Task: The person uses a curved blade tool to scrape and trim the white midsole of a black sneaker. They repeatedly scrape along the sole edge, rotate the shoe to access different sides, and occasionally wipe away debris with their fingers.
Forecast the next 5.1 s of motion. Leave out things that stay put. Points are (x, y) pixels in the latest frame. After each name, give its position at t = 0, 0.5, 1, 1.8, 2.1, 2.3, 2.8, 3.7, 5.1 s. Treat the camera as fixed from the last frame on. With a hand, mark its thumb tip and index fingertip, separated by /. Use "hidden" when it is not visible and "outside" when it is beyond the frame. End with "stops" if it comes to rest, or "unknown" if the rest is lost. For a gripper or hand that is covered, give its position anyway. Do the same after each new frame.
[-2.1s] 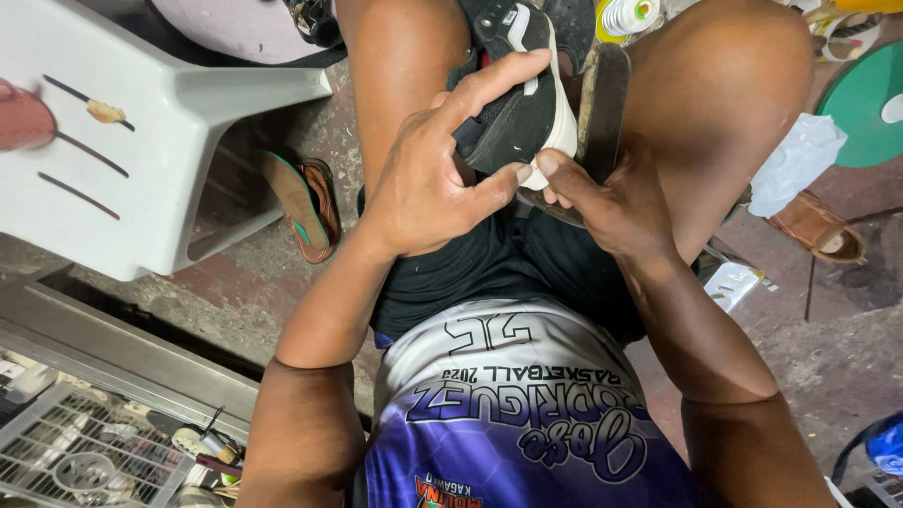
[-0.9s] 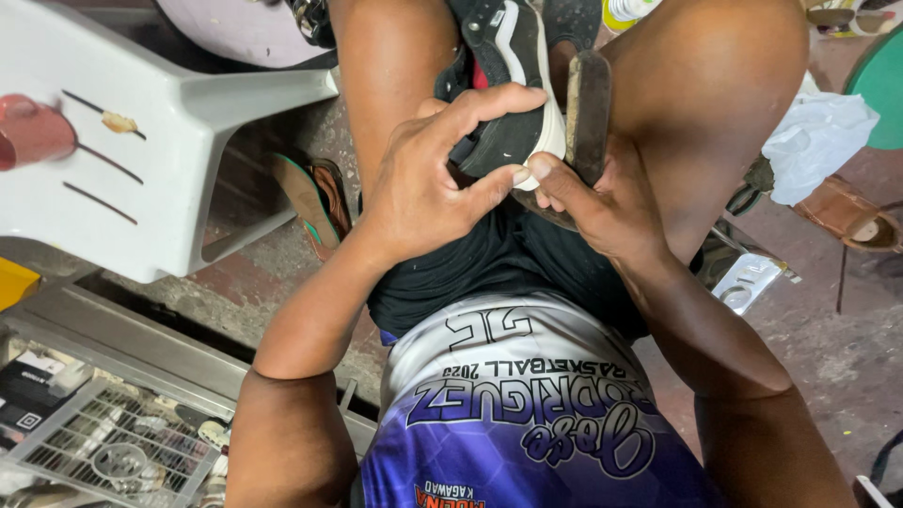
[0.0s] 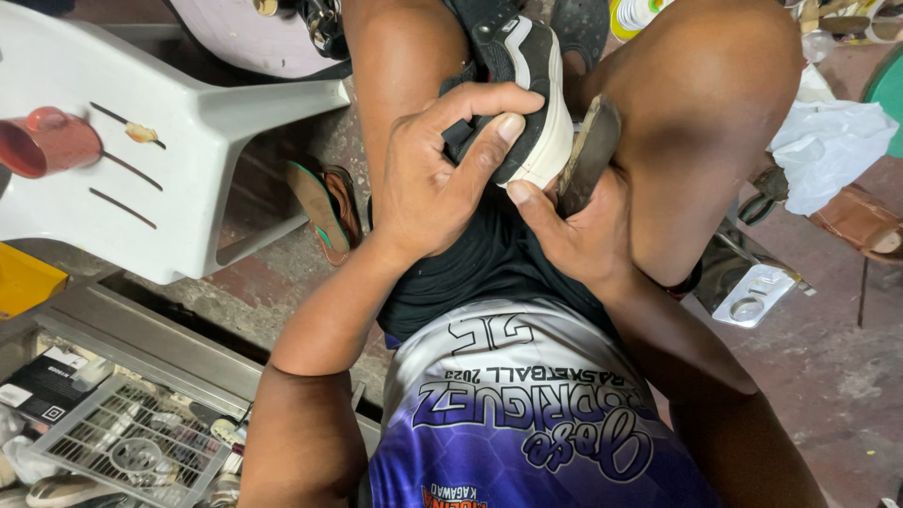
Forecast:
black sneaker with white midsole: (519, 93) (525, 88) (525, 82) (529, 91) (521, 93) (516, 92) (516, 93) (519, 94) (484, 108)
curved metal blade tool: (587, 158) (587, 162) (578, 160) (620, 126) (606, 120) (600, 120) (592, 125) (593, 125) (564, 168)
left hand: (508, 123)/(529, 102) (536, 137)/(528, 93) (528, 121)/(519, 90) (514, 170)/(528, 85) (518, 158)/(536, 76) (518, 153)/(533, 82) (518, 156)/(531, 94) (537, 121)/(544, 76) (517, 72)/(525, 70)
right hand: (518, 184)/(528, 163) (523, 172)/(540, 152) (515, 164)/(545, 158) (574, 136)/(553, 155) (551, 132)/(542, 155) (544, 135)/(536, 157) (542, 138)/(535, 160) (568, 122)/(538, 157) (508, 158)/(522, 119)

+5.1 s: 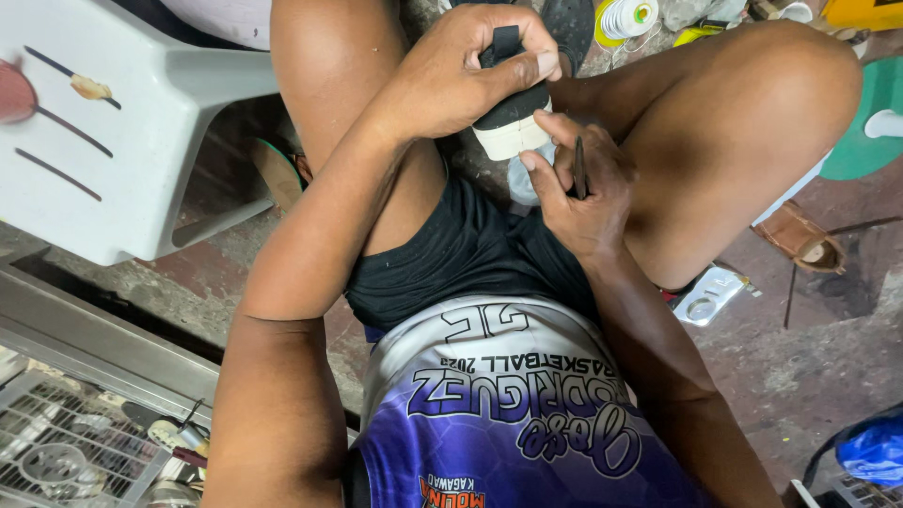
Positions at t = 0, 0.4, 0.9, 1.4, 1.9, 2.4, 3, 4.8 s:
black sneaker with white midsole: (508, 99) (513, 96) (508, 91) (512, 98) (515, 101) (492, 83) (488, 65) (464, 98)
curved metal blade tool: (580, 167) (591, 174) (586, 174) (587, 190) (511, 190) (453, 149) (434, 117) hidden
left hand: (547, 66)/(552, 65) (512, 128)/(550, 76) (521, 115)/(555, 57) (501, 132)/(553, 60) (495, 133)/(534, 62) (476, 110)/(480, 49) (483, 86)/(473, 36) (480, 69)/(483, 75)
right hand: (523, 152)/(543, 114) (529, 153)/(550, 122) (518, 156)/(546, 124) (527, 163)/(551, 132) (521, 158)/(540, 125) (503, 147)/(523, 99) (497, 136)/(511, 88) unknown

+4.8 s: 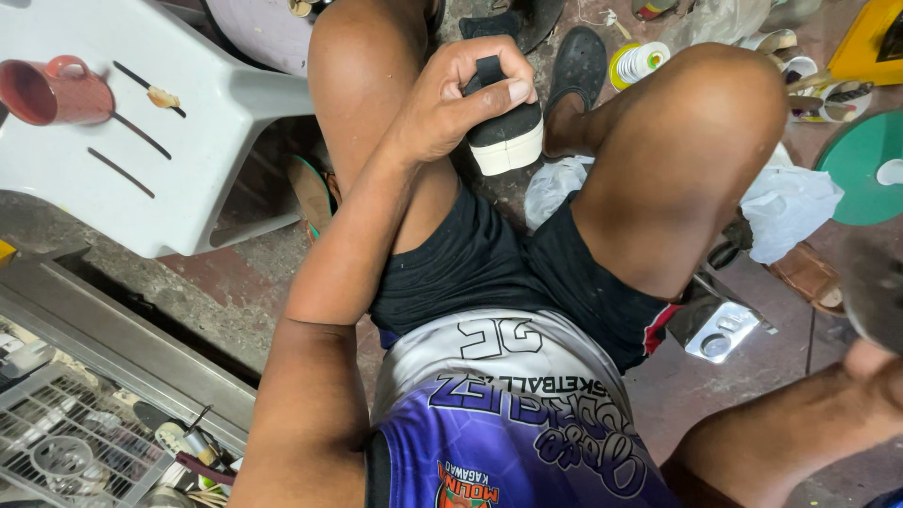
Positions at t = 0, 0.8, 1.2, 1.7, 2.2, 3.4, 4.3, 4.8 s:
black sneaker with white midsole: (504, 116) (532, 88) (529, 83) (527, 75) (545, 66) (524, 70) (512, 73) (512, 70)
hammer with wooden handle: hidden (663, 240) (663, 240) (663, 240) (663, 231) (693, 284) (631, 212) (606, 88)
left hand: (521, 90)/(522, 97) (523, 92)/(529, 83) (513, 85)/(512, 75) (509, 79)/(504, 72) (526, 43)/(533, 26) (553, 181)/(493, 77) (560, 182)/(503, 86) (558, 180)/(503, 77)

